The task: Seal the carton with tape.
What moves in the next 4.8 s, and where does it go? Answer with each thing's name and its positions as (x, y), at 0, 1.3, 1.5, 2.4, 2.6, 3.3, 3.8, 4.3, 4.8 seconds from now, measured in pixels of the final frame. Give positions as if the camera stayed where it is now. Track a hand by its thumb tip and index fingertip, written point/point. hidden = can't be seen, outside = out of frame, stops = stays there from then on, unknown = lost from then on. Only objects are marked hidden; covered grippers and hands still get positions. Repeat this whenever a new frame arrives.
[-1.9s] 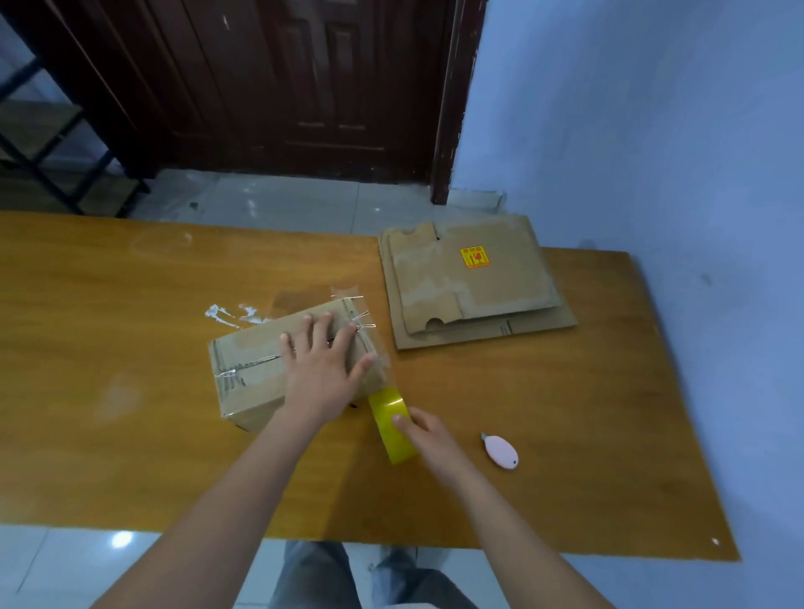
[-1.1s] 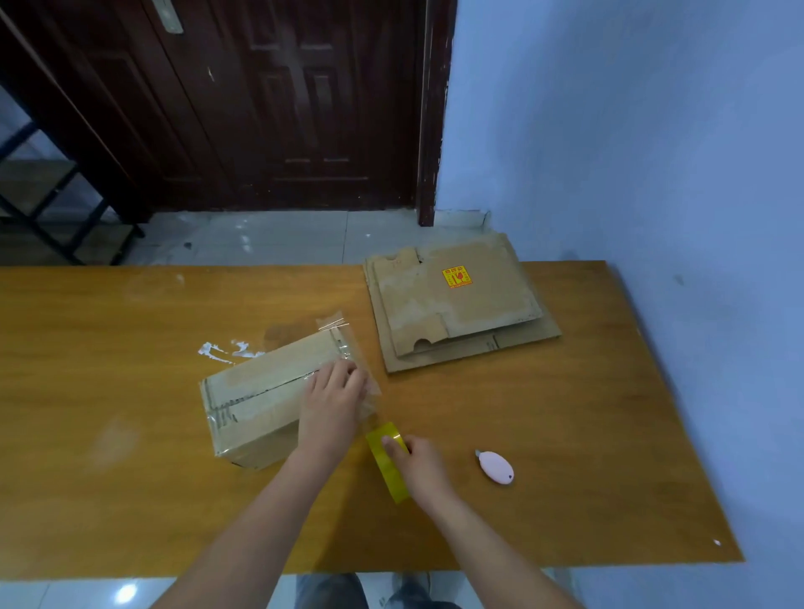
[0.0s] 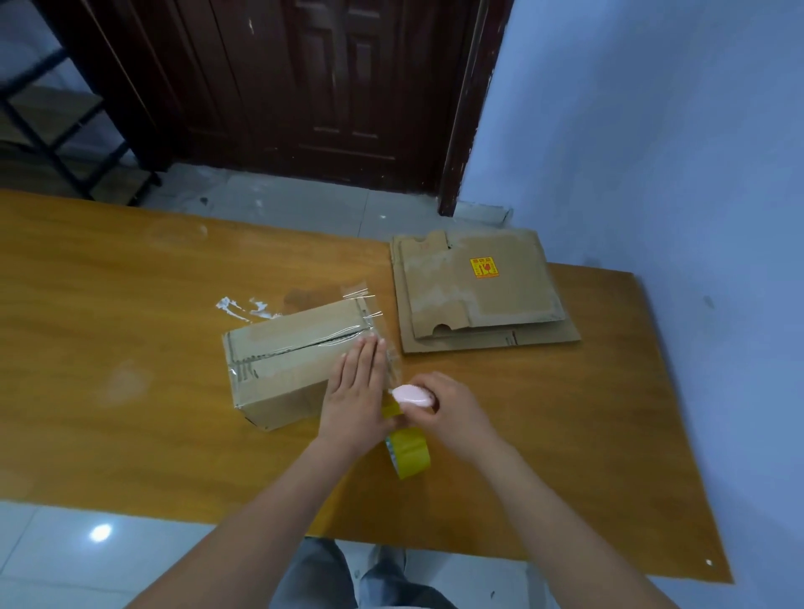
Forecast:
cardboard carton with white shipping label: (301, 362) (300, 360) (300, 359) (264, 350) (246, 344) (240, 329) stops
yellow tape roll: (407, 446) (407, 446) (405, 442) (441, 483) (413, 465) (369, 414) (361, 412) (368, 403) (368, 403)
small pink oval cutter: (413, 396) (483, 433) stops
left hand: (412, 415)/(374, 349) (408, 410)/(379, 340) (398, 371)/(382, 342) (343, 363)/(333, 350) (325, 365)/(316, 348) (314, 363)/(305, 341) (315, 365)/(304, 341) (315, 362)/(303, 342) (282, 293)/(275, 299)
right hand: (402, 404)/(406, 384) (391, 400)/(388, 395) (391, 399)/(388, 394) (428, 430)/(423, 437) (392, 417)/(395, 424) (349, 380)/(352, 380) (345, 385)/(348, 376) (350, 379)/(366, 351) (318, 274)/(308, 270)

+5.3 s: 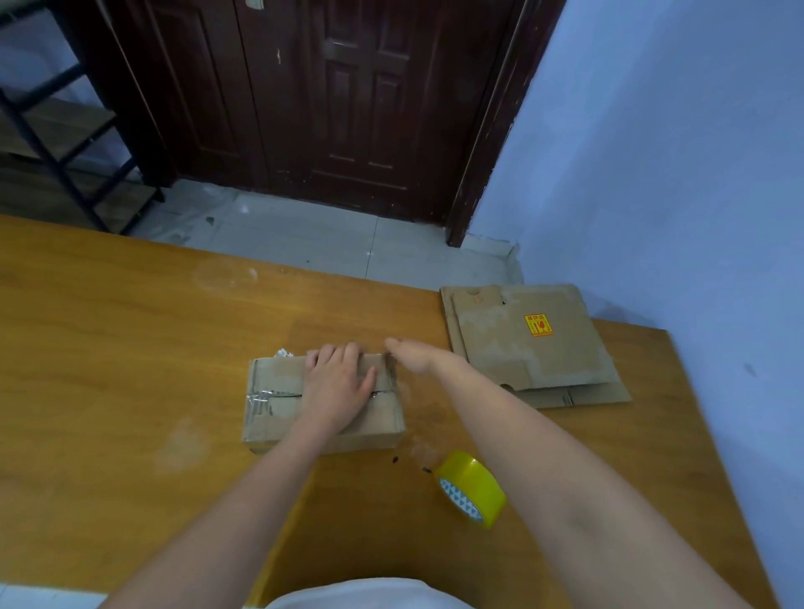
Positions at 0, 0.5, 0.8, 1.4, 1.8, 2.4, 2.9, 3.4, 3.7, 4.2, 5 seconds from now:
right hand: (384, 340)/(391, 354) (395, 401)/(391, 381) (398, 388)/(391, 372) (395, 363)/(386, 349) (392, 360)/(398, 360) (404, 378)/(393, 380) (419, 386)/(398, 368) (402, 437)/(406, 417) (427, 474)/(421, 459) (421, 444)/(427, 436) (395, 423)/(418, 444)

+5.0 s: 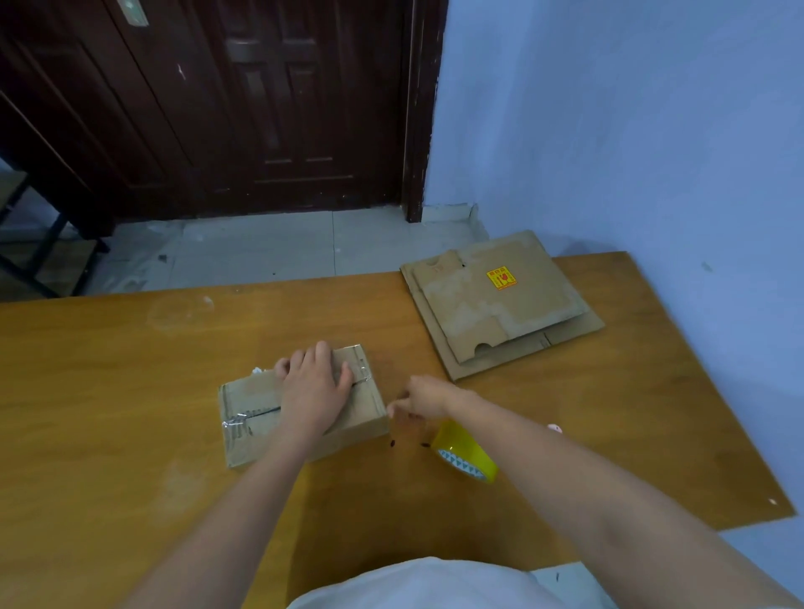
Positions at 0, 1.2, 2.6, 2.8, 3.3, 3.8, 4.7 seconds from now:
cardboard carton with white shipping label: (303, 406) (297, 340) (292, 344) (293, 340) (298, 313) (285, 294) (265, 297)
left hand: (343, 360)/(329, 364) (214, 312)/(214, 324) (204, 325)/(217, 331) (217, 312)/(242, 317) (223, 300)/(218, 280) (234, 269)/(219, 256) (449, 303)/(444, 297)
right hand: (380, 410)/(408, 423) (375, 256)/(363, 300) (369, 309)/(372, 329) (361, 307)/(341, 330) (353, 257)/(336, 278) (322, 264)/(337, 248) (560, 292)/(564, 284)

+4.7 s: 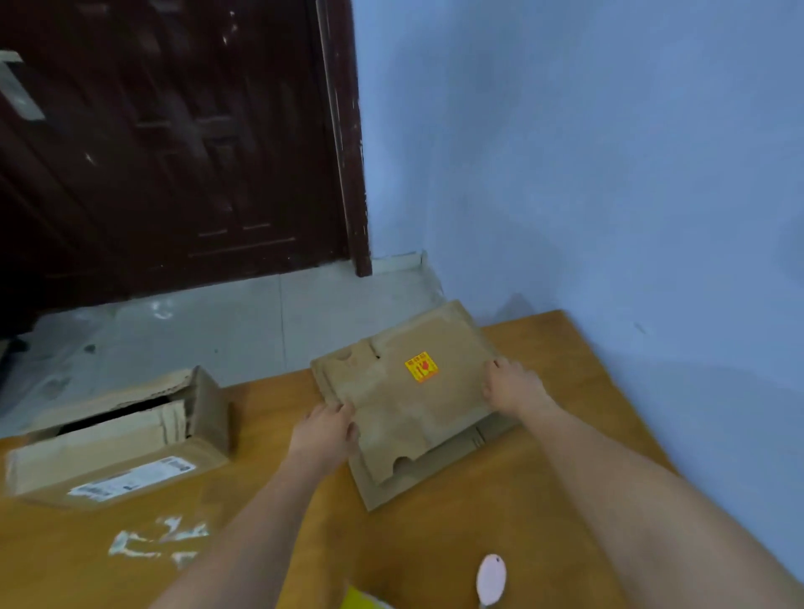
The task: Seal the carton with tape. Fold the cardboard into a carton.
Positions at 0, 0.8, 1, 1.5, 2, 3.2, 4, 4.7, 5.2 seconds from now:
cardboard carton with yellow sticker: (412, 387) (413, 357) (386, 330) (215, 475) outside outside outside outside outside
left hand: (354, 417)/(352, 405) (351, 374)/(340, 364) (305, 353)/(300, 331) (50, 489)/(74, 438) outside outside outside outside outside
right hand: (484, 382)/(490, 369) (471, 323)/(481, 320) (461, 316)/(470, 308) (292, 475)/(320, 419) outside outside outside/(118, 585) outside/(199, 592) outside/(267, 608)

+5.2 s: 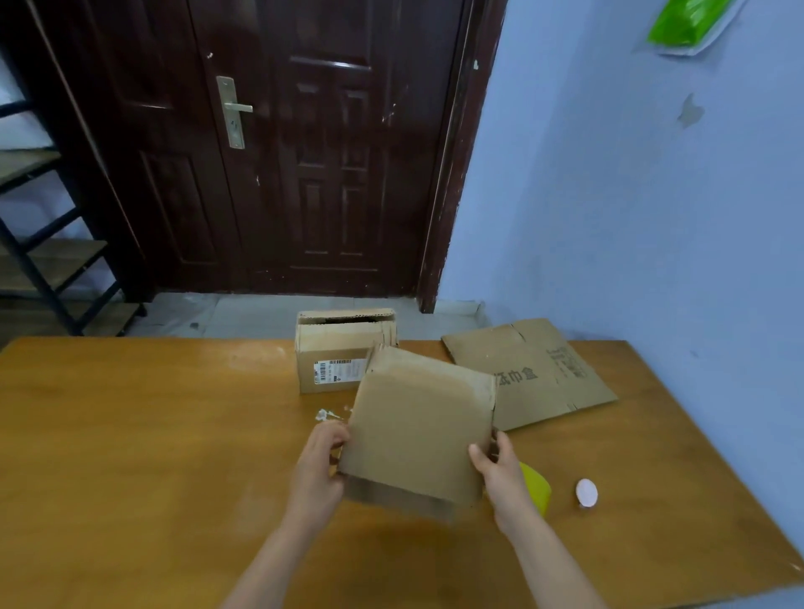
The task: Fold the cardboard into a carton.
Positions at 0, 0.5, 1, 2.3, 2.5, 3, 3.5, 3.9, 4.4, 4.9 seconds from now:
cardboard carton with yellow sticker: (417, 429) (383, 460) (381, 453) (393, 434) (393, 438) (394, 434) (395, 430) (401, 431) (398, 440) (393, 438)
left hand: (340, 476)/(358, 439) (333, 529)/(308, 472) (292, 429)/(303, 423) (356, 411)/(341, 393) (344, 415)/(340, 402) (343, 428)/(338, 400) (364, 433)/(358, 413) (396, 451)/(364, 405) (399, 439)/(390, 413) (412, 439)/(391, 416)
right hand: (472, 448)/(479, 426) (439, 487)/(438, 472) (484, 446)/(479, 440) (429, 436)/(426, 418) (432, 433)/(428, 410) (407, 439)/(424, 373) (404, 419)/(422, 365) (420, 419)/(420, 388) (416, 449)/(415, 429) (485, 444)/(498, 455)

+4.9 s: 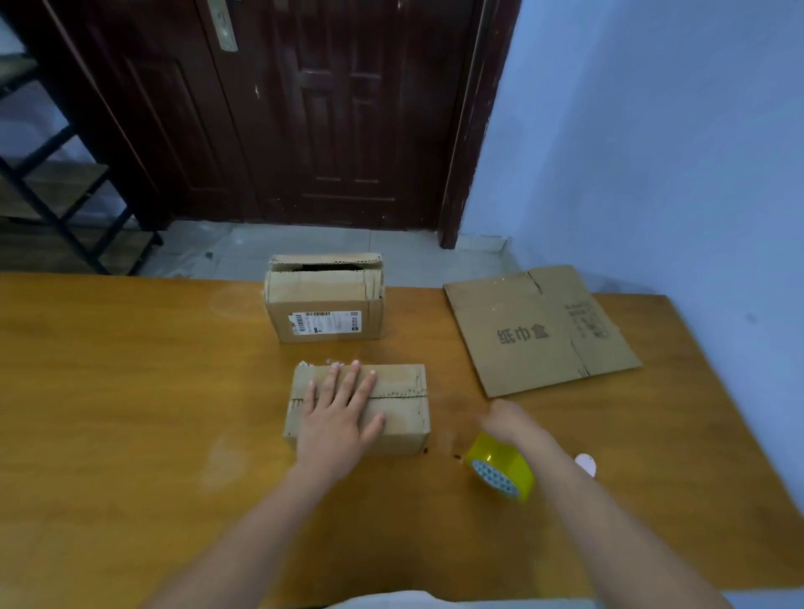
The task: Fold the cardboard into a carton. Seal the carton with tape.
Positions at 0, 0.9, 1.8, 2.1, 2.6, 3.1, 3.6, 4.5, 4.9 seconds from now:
yellow tape roll: (500, 466) (484, 483) (542, 431) (479, 376) (472, 265) (528, 240) (531, 290) (490, 374) (478, 377)
left hand: (382, 409)/(365, 379) (386, 395)/(371, 357) (474, 353)/(470, 368) (396, 294)/(403, 312) (355, 253)/(372, 264) (372, 244)/(391, 256) (321, 299)/(335, 311) (288, 373)/(301, 384) (277, 370)/(287, 383)
right hand: (471, 414)/(486, 424) (471, 435)/(469, 444) (494, 369)/(484, 363) (455, 353)/(446, 329) (474, 257)/(480, 219) (536, 231)/(525, 172) (530, 285)/(534, 235) (503, 386)/(486, 344) (506, 400)/(481, 358)

